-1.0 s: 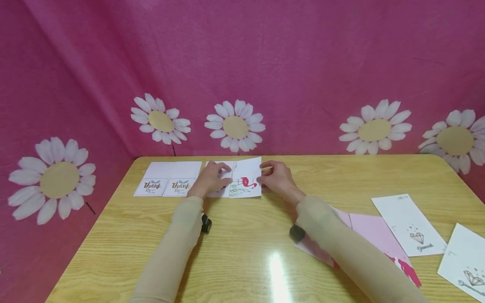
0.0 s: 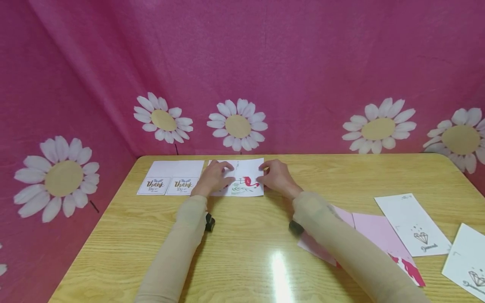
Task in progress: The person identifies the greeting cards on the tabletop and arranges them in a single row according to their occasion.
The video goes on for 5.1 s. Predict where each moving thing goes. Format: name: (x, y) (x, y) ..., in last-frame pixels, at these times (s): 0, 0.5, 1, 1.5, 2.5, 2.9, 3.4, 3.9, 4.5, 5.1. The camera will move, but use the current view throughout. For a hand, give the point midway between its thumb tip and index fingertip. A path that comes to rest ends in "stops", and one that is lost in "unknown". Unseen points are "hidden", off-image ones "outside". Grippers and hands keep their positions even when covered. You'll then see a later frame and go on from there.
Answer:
left hand: (237, 173) (239, 172) (239, 172) (239, 173) (241, 168) (263, 176) (294, 195) (311, 198) (318, 202) (316, 204)
right hand: (261, 173) (259, 174) (259, 175) (263, 183) (286, 189) (308, 191) (331, 205) (331, 216) (331, 215) (328, 212)

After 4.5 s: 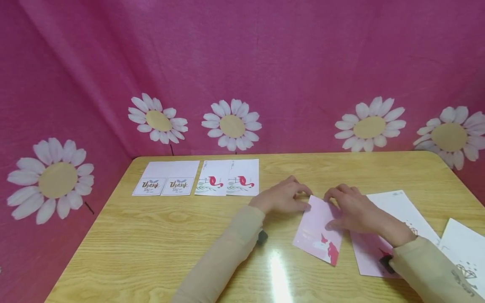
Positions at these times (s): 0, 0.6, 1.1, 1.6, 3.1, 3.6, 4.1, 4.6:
pink unicorn card: (321, 230) (319, 229) (318, 230) (314, 219) (310, 189) (301, 181) (293, 176) (289, 174)
left hand: (311, 200) (310, 202) (306, 204) (298, 194) (292, 183) (286, 175) (285, 177) (281, 188)
right hand: (324, 212) (321, 210) (320, 209) (322, 200) (323, 180) (314, 181) (306, 175) (303, 174)

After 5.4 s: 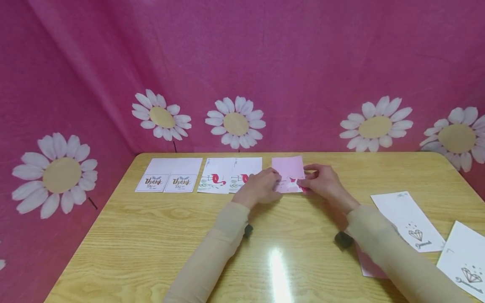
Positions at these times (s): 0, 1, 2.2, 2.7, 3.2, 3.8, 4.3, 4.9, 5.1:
pink unicorn card: (377, 243) (377, 243) (377, 243) (377, 243) (377, 243) (379, 245) (359, 238) (355, 238) (354, 238)
left hand: (282, 188) (279, 188) (277, 183) (278, 180) (308, 188) (333, 207) (332, 210) (334, 216) (333, 215)
right hand: (301, 174) (297, 176) (297, 177) (300, 178) (328, 186) (356, 214) (346, 214) (350, 218) (350, 218)

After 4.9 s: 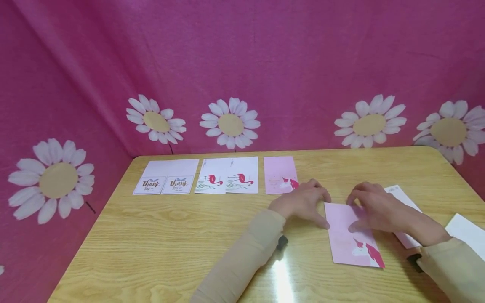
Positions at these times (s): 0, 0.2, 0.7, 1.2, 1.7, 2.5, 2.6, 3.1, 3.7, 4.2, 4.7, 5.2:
pink unicorn card: (351, 234) (350, 234) (351, 234) (345, 232) (337, 207) (331, 181) (330, 181) (322, 172) (320, 170) (316, 171) stops
left hand: (329, 213) (328, 212) (331, 209) (329, 202) (316, 182) (314, 178) (312, 176) (301, 167) (292, 178) (291, 178) (292, 177) (294, 175)
right hand: (345, 215) (345, 215) (345, 212) (345, 209) (350, 194) (349, 180) (347, 180) (337, 172) (333, 169) (330, 168) (327, 169) (325, 172)

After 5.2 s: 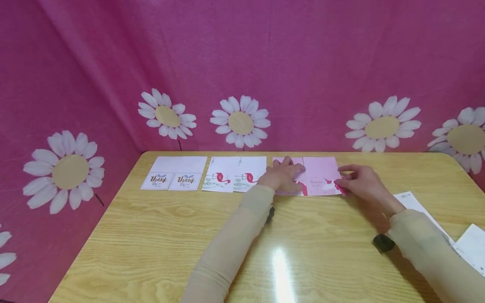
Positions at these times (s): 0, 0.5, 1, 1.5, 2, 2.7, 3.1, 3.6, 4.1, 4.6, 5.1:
white diamond card: (416, 221) (416, 221) (416, 221) (416, 221) (416, 221) (416, 221) (416, 221) (416, 221) (412, 223) (400, 229) (385, 230)
left hand: (303, 177) (304, 176) (307, 177) (307, 175) (307, 175) (307, 175) (309, 171) (327, 177) (353, 193) (360, 204) (359, 204)
right hand: (335, 175) (334, 176) (333, 177) (332, 178) (331, 177) (333, 178) (348, 177) (382, 184) (397, 202) (386, 209) (375, 209)

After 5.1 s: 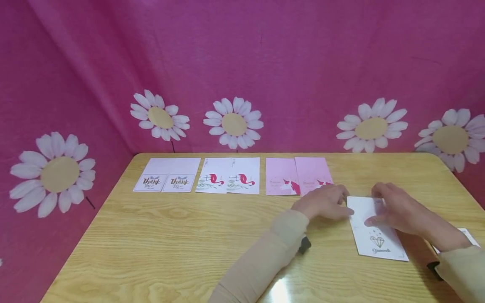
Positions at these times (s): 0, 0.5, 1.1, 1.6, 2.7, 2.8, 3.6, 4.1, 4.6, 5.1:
white diamond card: (374, 227) (374, 228) (374, 228) (369, 210) (360, 178) (359, 177) (360, 174) (357, 173) stops
left hand: (350, 203) (354, 202) (353, 201) (349, 185) (336, 161) (334, 160) (335, 171) (342, 176) (337, 181) (338, 180)
right hand: (365, 208) (364, 207) (365, 206) (372, 192) (374, 183) (374, 182) (372, 177) (370, 176) (368, 176) (364, 181)

